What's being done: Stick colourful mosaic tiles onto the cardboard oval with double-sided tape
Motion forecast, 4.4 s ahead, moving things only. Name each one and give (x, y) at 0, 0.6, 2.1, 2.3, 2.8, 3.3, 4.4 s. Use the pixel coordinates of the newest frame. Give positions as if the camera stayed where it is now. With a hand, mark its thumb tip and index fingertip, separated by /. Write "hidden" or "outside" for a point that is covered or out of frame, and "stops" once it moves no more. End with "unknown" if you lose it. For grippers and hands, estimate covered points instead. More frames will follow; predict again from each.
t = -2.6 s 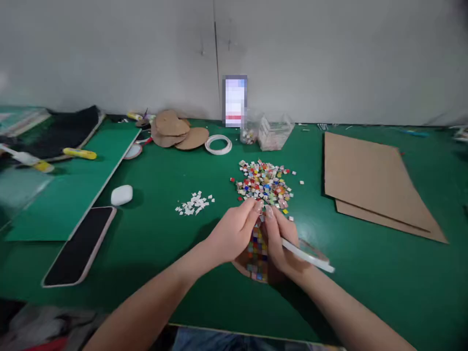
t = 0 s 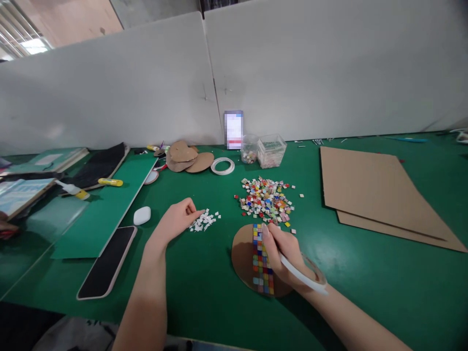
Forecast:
left hand: (205, 212)/(194, 217) (205, 211)/(198, 219) (209, 214)/(209, 206) stops

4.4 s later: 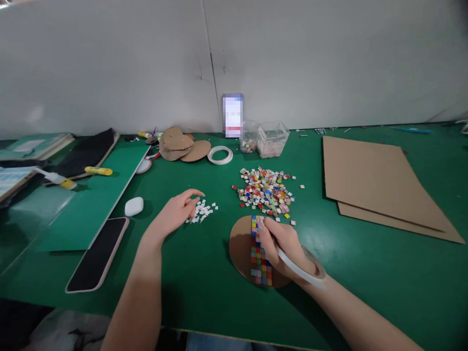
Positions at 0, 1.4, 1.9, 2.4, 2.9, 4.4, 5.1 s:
left hand: (201, 198)/(205, 198) (198, 196)/(203, 195) (198, 198)/(204, 196) (202, 200)/(205, 195) (204, 201)/(203, 194) (203, 209)/(207, 194) (201, 196)/(208, 198)

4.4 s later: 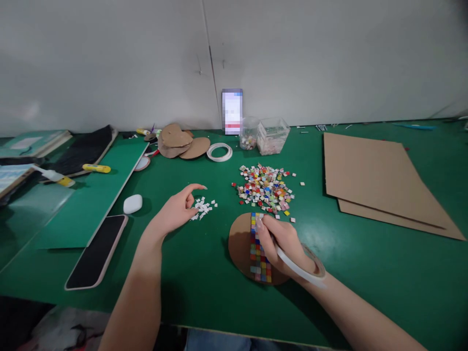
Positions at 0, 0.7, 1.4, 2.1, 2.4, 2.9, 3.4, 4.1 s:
left hand: (202, 207)/(206, 191) (200, 194)/(207, 195) (200, 197)/(203, 191) (196, 194)/(202, 192) (207, 203)/(201, 214) (188, 203)/(181, 214) (189, 200)/(184, 211) (189, 184)/(190, 195)

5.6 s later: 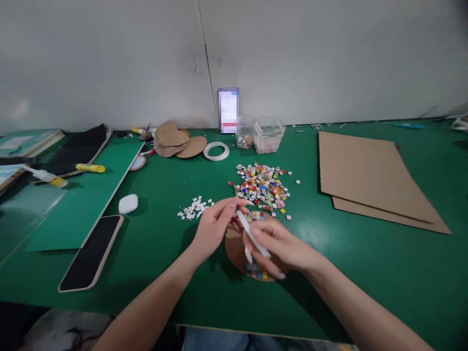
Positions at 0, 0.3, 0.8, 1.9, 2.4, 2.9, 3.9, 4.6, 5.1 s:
white double-sided tape roll: (253, 235) (252, 220) (248, 224) (246, 223) (247, 224) (245, 222) (243, 225) (260, 232) (263, 235)
left hand: (236, 203)/(249, 205) (221, 191)/(226, 184) (232, 197)/(234, 200) (237, 204)/(239, 211) (239, 206)/(238, 213) (236, 204)/(239, 214) (236, 207)/(229, 195) (258, 224)/(253, 208) (262, 237)/(247, 200)
right hand: (249, 233)/(250, 255) (254, 219)/(248, 241) (250, 227)/(251, 250) (248, 224)/(252, 247) (246, 226)/(254, 248) (247, 224)/(254, 245) (242, 230)/(244, 249) (259, 210)/(265, 249) (253, 230)/(260, 244)

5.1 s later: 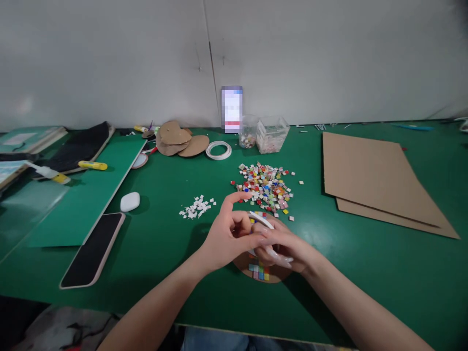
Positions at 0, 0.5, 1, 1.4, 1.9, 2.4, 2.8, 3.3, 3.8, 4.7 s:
white double-sided tape roll: (267, 236) (263, 227) (260, 224) (264, 219) (276, 212) stops
left hand: (265, 238)/(251, 200) (251, 229)/(248, 243) (252, 236)/(253, 243) (250, 231)/(252, 238) (252, 230)/(250, 239) stops
right hand: (256, 230)/(263, 245) (263, 227)/(263, 235) (256, 219)/(264, 233) (254, 217)/(261, 234) (256, 216)/(260, 229) (255, 218)/(256, 231) (257, 217)/(259, 233) (255, 219)/(256, 234) (259, 218)/(259, 236) (256, 220)/(259, 237)

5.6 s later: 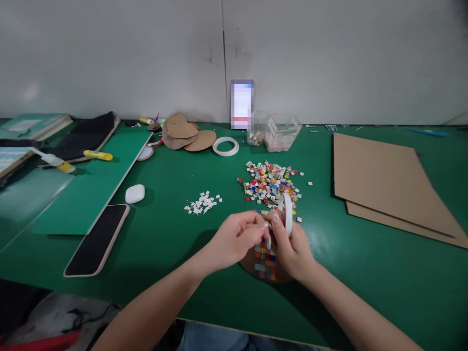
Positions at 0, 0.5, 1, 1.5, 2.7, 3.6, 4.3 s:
white double-sided tape roll: (286, 215) (285, 215) (286, 214) (285, 214) (272, 224) (277, 219) (275, 221)
left hand: (266, 223)/(264, 239) (270, 229)/(261, 238) (268, 227)/(265, 237) (263, 227)/(264, 236) (247, 208)/(249, 216) (211, 198)/(216, 201) (205, 196)/(210, 194)
right hand: (270, 218)/(269, 238) (269, 218)/(271, 237) (267, 218)/(269, 234) (264, 221)/(264, 230) (270, 206)/(272, 228) (267, 208)/(276, 228) (270, 210)/(277, 232)

